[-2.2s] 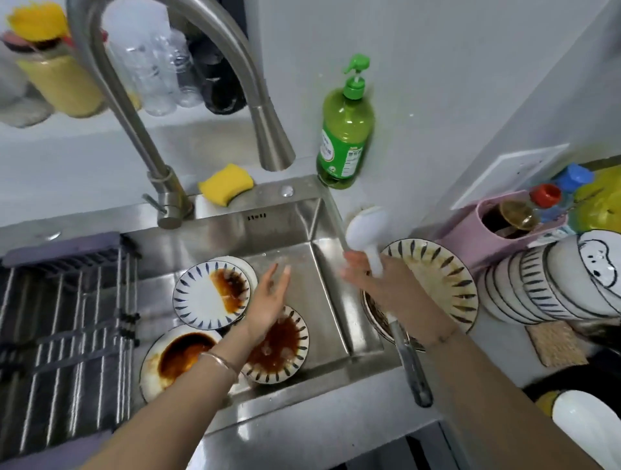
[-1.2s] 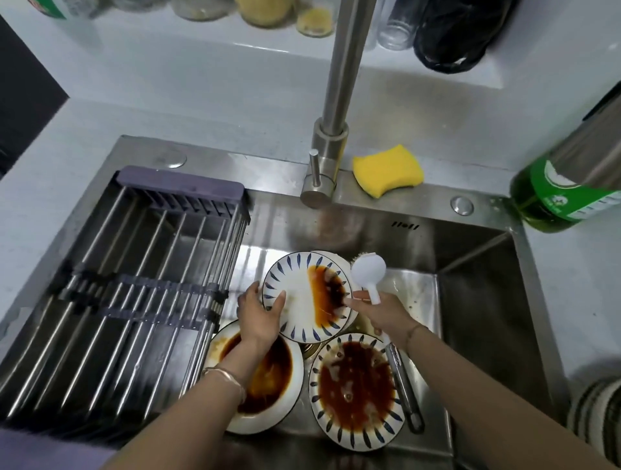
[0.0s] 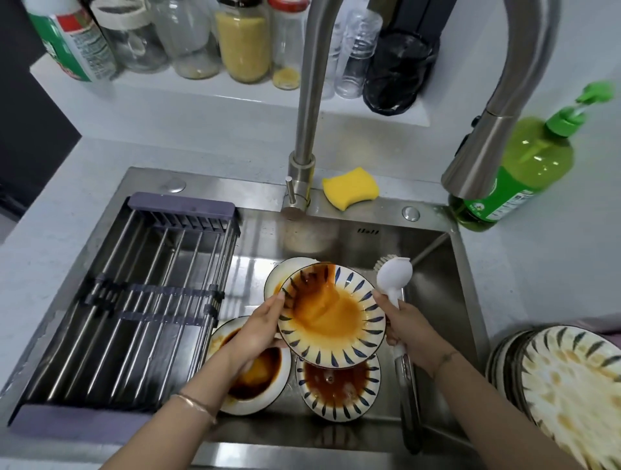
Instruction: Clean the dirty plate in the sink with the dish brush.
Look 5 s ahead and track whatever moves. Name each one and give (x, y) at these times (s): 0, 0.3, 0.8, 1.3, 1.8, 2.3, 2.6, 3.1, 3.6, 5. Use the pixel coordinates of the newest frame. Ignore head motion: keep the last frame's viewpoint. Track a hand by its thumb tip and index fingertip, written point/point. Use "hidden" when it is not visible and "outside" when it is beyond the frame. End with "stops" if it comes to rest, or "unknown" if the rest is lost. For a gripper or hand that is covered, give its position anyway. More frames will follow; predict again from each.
white dish brush with gray handle: (394, 296) (407, 290) (415, 305) (395, 313) (377, 332) (349, 337) (367, 323) (346, 332) (357, 304) (343, 345)
blue-striped plate: (331, 315) (328, 319) (345, 300) (341, 305) (325, 307) (336, 310) (337, 314) (353, 321) (365, 330) (351, 304)
left hand: (282, 291)/(289, 290) (295, 281)/(310, 281) (320, 265)/(334, 248) (294, 275)/(307, 266) (273, 273)/(296, 274) (283, 276)/(310, 281) (282, 277)/(309, 280) (296, 278)/(321, 285) (301, 282)/(329, 293) (284, 271)/(312, 289)
right hand: (372, 291)/(369, 309) (383, 284)/(382, 300) (398, 307)/(406, 322) (397, 310)/(411, 328) (375, 326)/(389, 348) (352, 333)/(367, 355) (370, 320)/(383, 341) (351, 326)/(366, 349) (354, 298)/(361, 326) (325, 332)/(343, 362)

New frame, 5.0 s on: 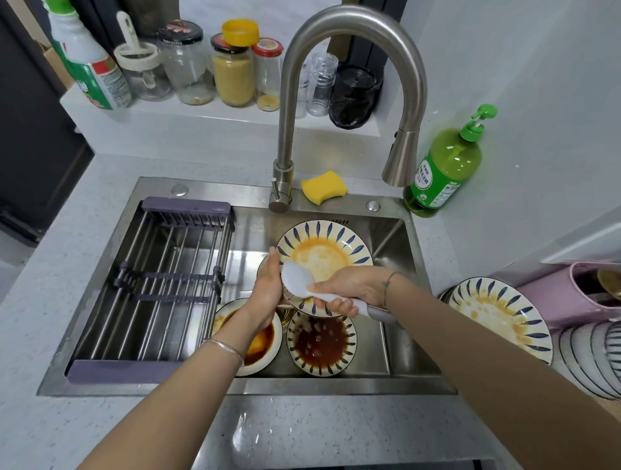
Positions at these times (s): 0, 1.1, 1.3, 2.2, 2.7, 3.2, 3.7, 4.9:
white dish brush with gray handle: (318, 294) (352, 303) (343, 306) (335, 301) (323, 291) (321, 287) (323, 274) (338, 257)
blue-striped plate: (323, 265) (312, 273) (316, 274) (326, 287) (328, 285) (327, 289) (338, 277) (330, 291)
left hand: (274, 246)/(295, 260) (267, 243)/(292, 253) (270, 247)/(292, 254) (284, 255)/(305, 263) (284, 254)/(304, 266) (283, 255)/(303, 269) (288, 253)/(310, 265) (290, 252)/(308, 264)
right hand: (306, 286)/(319, 304) (343, 298)/(357, 314) (337, 302)/(352, 318) (331, 298)/(347, 314) (319, 286)/(331, 305) (314, 280)/(327, 299) (316, 260)/(320, 278) (334, 252)/(354, 264)

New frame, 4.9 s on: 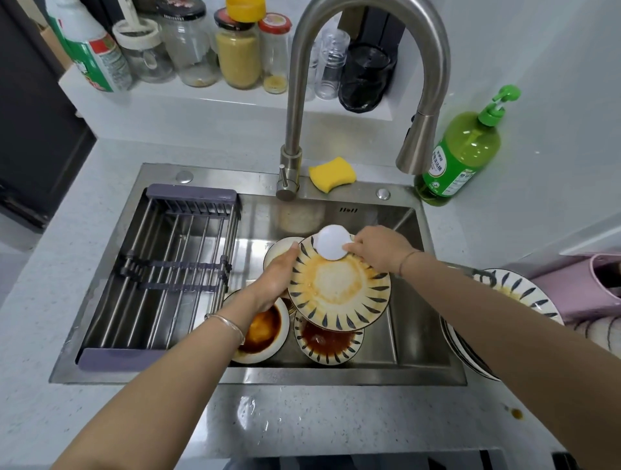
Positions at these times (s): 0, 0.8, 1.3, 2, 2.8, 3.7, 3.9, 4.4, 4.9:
white dish brush with gray handle: (347, 247) (385, 253) (396, 259) (379, 250) (358, 239) (376, 261) (379, 250) (392, 258) (394, 232)
blue-striped plate: (339, 282) (326, 256) (339, 246) (326, 266) (318, 262) (316, 255) (318, 254) (321, 245) (336, 261)
left hand: (298, 242)/(317, 254) (276, 235)/(296, 244) (351, 301)/(356, 247) (328, 271)/(325, 233) (319, 269)/(327, 232) (316, 255)/(310, 223) (314, 251)/(309, 225) (307, 239)/(303, 227) (331, 258)/(324, 232)
right hand: (344, 243)/(365, 255) (365, 248)/(366, 260) (366, 243)/(366, 255) (376, 241)/(368, 257) (355, 233)/(359, 257) (372, 251)/(365, 268) (374, 239)/(367, 255) (372, 244)/(364, 255) (363, 254)/(368, 236)

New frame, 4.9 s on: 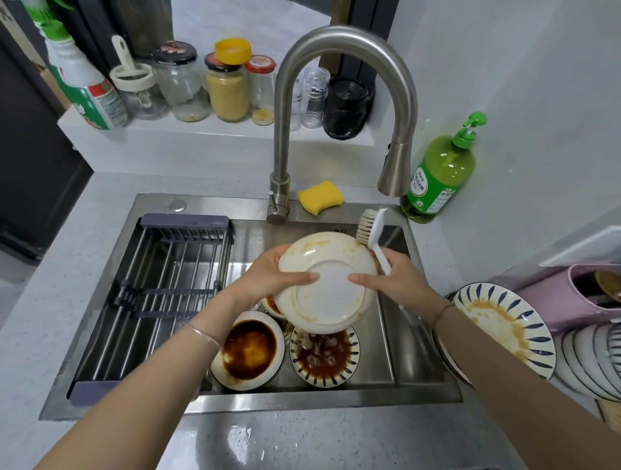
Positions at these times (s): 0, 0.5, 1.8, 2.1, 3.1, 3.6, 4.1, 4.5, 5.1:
white dish brush with gray handle: (378, 252) (381, 273) (376, 275) (372, 290) (371, 276) (337, 279) (328, 287) (331, 287) (352, 266)
blue-striped plate: (325, 282) (308, 271) (310, 273) (305, 265) (305, 261) (309, 274) (314, 281) (318, 280) (324, 283)
left hand: (320, 279)/(313, 254) (303, 272)/(294, 250) (310, 271)/(297, 246) (297, 260)/(287, 242) (294, 257)/(295, 257) (288, 252)/(296, 260) (293, 257)/(302, 264) stops
right hand: (350, 274)/(355, 257) (378, 264)/(365, 274) (372, 266)/(361, 282) (369, 281)/(359, 299) (370, 271)/(361, 289) (338, 276)/(343, 297) (328, 284)/(335, 305) (331, 284)/(339, 305) (348, 264)/(355, 286)

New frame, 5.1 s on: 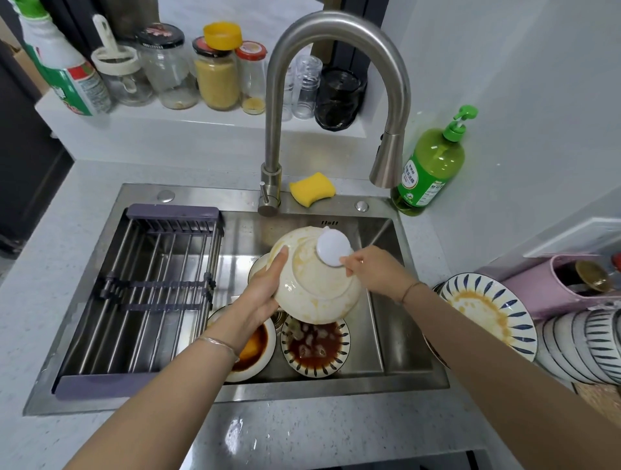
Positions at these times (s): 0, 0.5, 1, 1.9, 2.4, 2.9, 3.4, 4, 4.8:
white dish brush with gray handle: (344, 257) (343, 272) (386, 268) (529, 307) (577, 333) (566, 330) (549, 322) (350, 269) (321, 272)
blue-striped plate: (316, 274) (307, 275) (322, 266) (436, 284) (490, 309) (484, 316) (488, 318) (488, 309) (488, 309)
left hand: (288, 250)/(298, 255) (280, 249)/(290, 253) (277, 237)/(309, 247) (405, 250)/(414, 257) (471, 264)/(468, 277) (455, 272)/(459, 283) (421, 274)/(417, 272) (268, 273)/(260, 280) (253, 271)/(254, 273)
right hand: (340, 255)/(347, 276) (338, 272)/(347, 292) (368, 250)/(365, 276) (491, 292)/(496, 282) (538, 319)/(541, 308) (525, 320)/(532, 313) (507, 317)/(517, 306) (331, 275)/(334, 277) (309, 277)/(308, 276)

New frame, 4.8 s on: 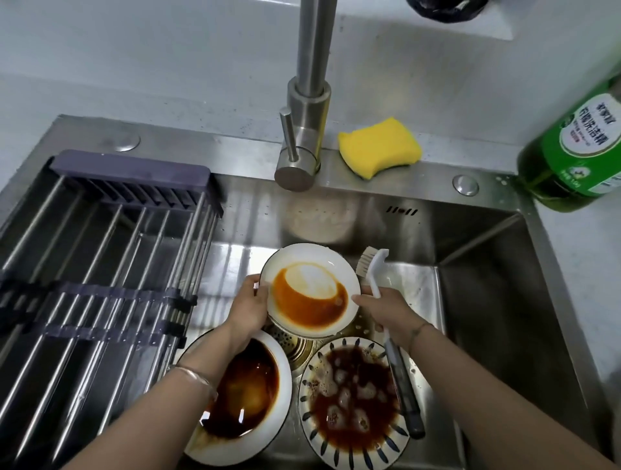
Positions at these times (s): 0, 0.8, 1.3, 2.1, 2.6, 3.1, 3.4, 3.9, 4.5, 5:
white dish brush with gray handle: (375, 289) (478, 327) (519, 411) (433, 333) (460, 350) (429, 363) (428, 305) (375, 321) (366, 357) (382, 382)
small white plate with dark rim: (310, 290) (337, 299) (373, 319) (380, 331) (368, 330) (375, 334) (393, 334) (407, 292) (382, 288) (391, 302)
left hand: (266, 275)/(268, 277) (293, 274)/(311, 250) (310, 280)/(336, 283) (297, 282)/(334, 290) (278, 284)/(323, 290) (285, 278)/(332, 293) (291, 276)/(334, 288) (299, 272)/(359, 288) (268, 263)/(330, 287) (277, 265)/(335, 294)
right hand: (354, 294)/(351, 292) (444, 327)/(438, 333) (518, 384)/(482, 420) (433, 332)/(456, 349) (456, 347)/(483, 387) (426, 361)/(456, 405) (414, 295)/(423, 332) (355, 293)/(356, 334) (331, 322)/(337, 383) (344, 348)/(359, 418)

